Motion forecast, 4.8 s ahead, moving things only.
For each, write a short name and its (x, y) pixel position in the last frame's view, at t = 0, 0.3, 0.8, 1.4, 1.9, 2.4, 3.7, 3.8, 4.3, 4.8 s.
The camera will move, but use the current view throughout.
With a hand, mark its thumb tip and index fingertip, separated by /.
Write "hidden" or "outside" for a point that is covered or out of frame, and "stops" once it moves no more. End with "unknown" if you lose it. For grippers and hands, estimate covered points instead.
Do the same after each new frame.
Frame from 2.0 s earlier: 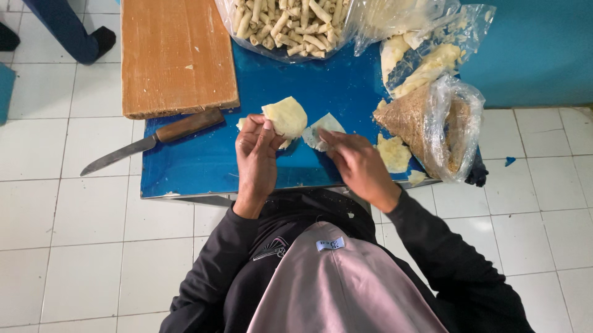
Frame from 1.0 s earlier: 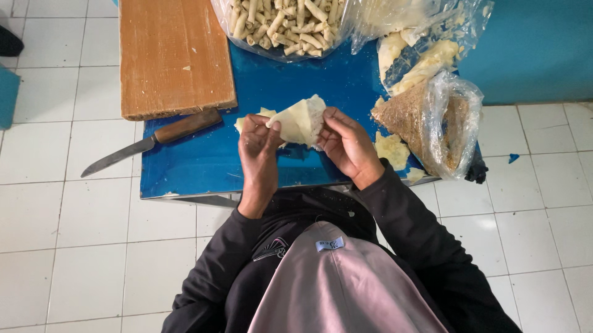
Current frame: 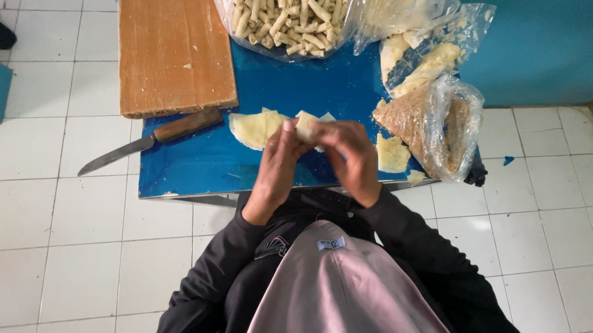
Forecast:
thin translucent pastry wrapper: (308, 127) (313, 137) (306, 131) (312, 134) (315, 135) (340, 109) (328, 99) stops
thin translucent pastry wrapper: hidden hidden hidden hidden hidden (256, 143) (232, 152) stops
left hand: (294, 127)/(308, 123) (293, 127)/(307, 122) (276, 122)/(302, 116) (298, 137)/(300, 119) (288, 139)/(297, 124) (235, 135)/(238, 140) (222, 142)/(214, 131) (223, 141)/(215, 130) (282, 142)/(280, 127) (310, 134)/(305, 128)
right hand: (326, 143)/(319, 135) (317, 161)/(309, 153) (315, 146)/(315, 139) (330, 130)/(322, 132) (336, 123)/(330, 122) (358, 98)/(346, 93) (419, 63)/(418, 61) (416, 68)/(415, 65) (382, 91)/(354, 96) (363, 132)/(330, 116)

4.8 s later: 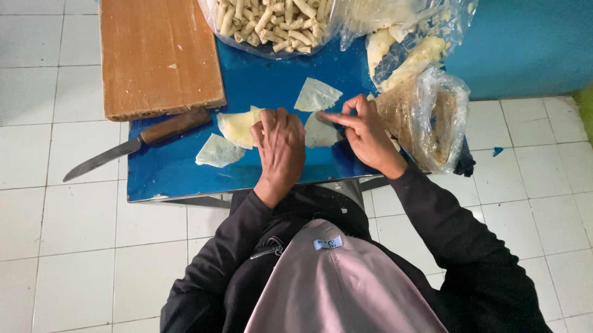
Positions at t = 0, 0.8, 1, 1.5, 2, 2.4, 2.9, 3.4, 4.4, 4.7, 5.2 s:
left hand: (300, 132)/(295, 126) (291, 146)/(292, 134) (289, 146)/(292, 135) (286, 147)/(285, 126) (291, 149)/(287, 122) (401, 173)/(402, 153) (321, 150)/(317, 149) (297, 148)/(290, 132) (291, 150)/(287, 144) (292, 149)/(288, 146) (303, 144)/(295, 136)
right hand: (353, 127)/(320, 112) (327, 133)/(303, 122) (342, 130)/(320, 117) (444, 121)/(428, 113) (424, 141)/(417, 135) (429, 137)/(417, 129) (389, 124)/(391, 118) (304, 140)/(307, 133) (340, 140)/(327, 141) (334, 136)/(334, 126) (325, 136)/(323, 131)

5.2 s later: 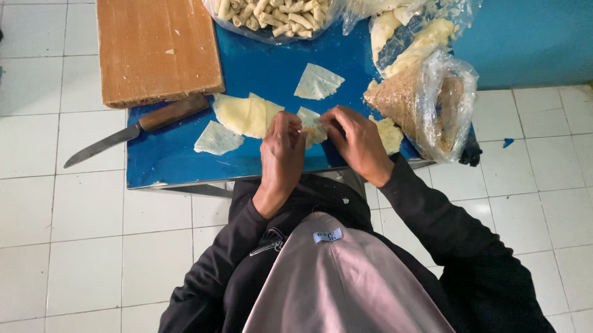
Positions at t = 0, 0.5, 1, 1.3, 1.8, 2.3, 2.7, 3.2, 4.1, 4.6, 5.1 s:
thin translucent pastry wrapper: (311, 128) (308, 127) (310, 122) (309, 122) (306, 122) (308, 123) (301, 120) (301, 114) (292, 101) hidden hidden
left hand: (304, 133)/(296, 125) (311, 151)/(304, 128) (302, 122)/(304, 121) (300, 131)/(305, 126) (303, 128)/(302, 123) (302, 126)/(299, 123) (300, 129)/(298, 116) (295, 123)/(295, 109) (259, 109)/(262, 100) (307, 96)/(292, 80) (298, 88)/(292, 71)
right hand: (327, 125)/(325, 119) (324, 131)/(322, 127) (316, 121)/(317, 118) (315, 131)/(315, 125) (311, 133)/(313, 127) (309, 129)/(312, 119) (307, 125)/(307, 115) (312, 118)/(306, 110) (301, 101)/(294, 91) outside (437, 113)/(427, 108)

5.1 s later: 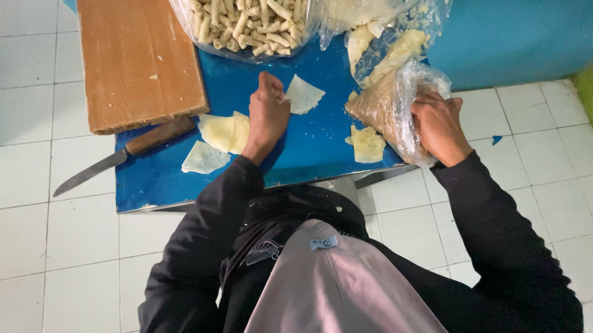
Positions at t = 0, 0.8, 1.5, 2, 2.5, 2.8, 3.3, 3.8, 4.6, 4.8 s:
thin translucent pastry wrapper: (303, 94) (285, 127) (283, 129) (286, 126) stops
left hand: (284, 102)/(277, 86) (271, 139)/(257, 109) (282, 135)/(273, 111) (291, 148)/(290, 126) (291, 146)/(288, 137) (291, 147)/(289, 136) (293, 147)/(290, 133) (292, 149)/(287, 132) (289, 144)/(286, 139) (293, 148)/(288, 133)
right hand: (420, 117)/(411, 113) (429, 132)/(412, 122) (299, 132)/(288, 130) (326, 150)/(302, 129) (325, 122)/(321, 123) (398, 66)/(377, 74) (387, 78)/(365, 86) (310, 120)/(287, 118) (323, 136)/(318, 126) (313, 129)/(315, 127)

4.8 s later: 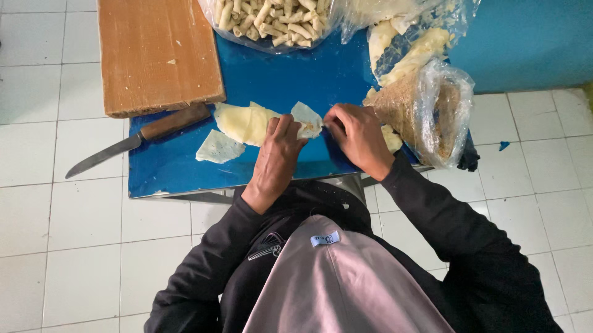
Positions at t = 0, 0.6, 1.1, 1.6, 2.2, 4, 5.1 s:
thin translucent pastry wrapper: (219, 148) (219, 148) (219, 148) (219, 148) (219, 148) (227, 147) (243, 137)
left hand: (304, 143)/(301, 128) (308, 146)/(303, 123) (291, 121)/(298, 116) (301, 126)/(299, 123) (296, 118)/(295, 115) (216, 148)/(207, 145) (244, 144)/(231, 109)
right hand: (326, 125)/(328, 122) (316, 133)/(313, 127) (310, 117)/(310, 115) (307, 129)/(307, 122) (304, 122)/(306, 116) unknown

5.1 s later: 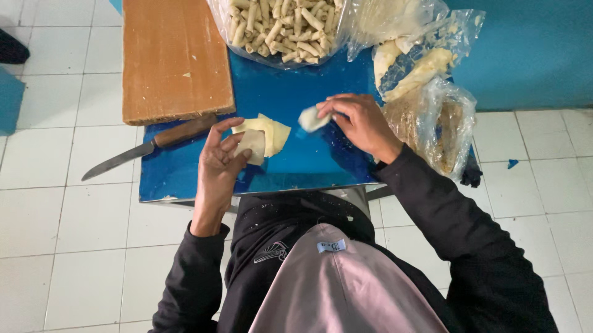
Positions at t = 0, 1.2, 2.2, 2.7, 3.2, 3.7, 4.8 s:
thin translucent pastry wrapper: (250, 147) (316, 129) (322, 131) stops
small pale wrapper piece: (313, 118) (317, 126) (322, 127) stops
left hand: (251, 154)/(240, 120) (309, 138)/(305, 110) (318, 157)/(320, 136) (320, 159)/(319, 137) (322, 159)/(319, 138) (319, 156)/(317, 137) (304, 139)/(302, 129)
right hand: (336, 110)/(325, 107) (322, 128)/(326, 104) (402, 74)/(404, 72) (347, 128)/(315, 122) (343, 126)/(314, 113) (370, 134)/(345, 126) (433, 142)/(431, 134)

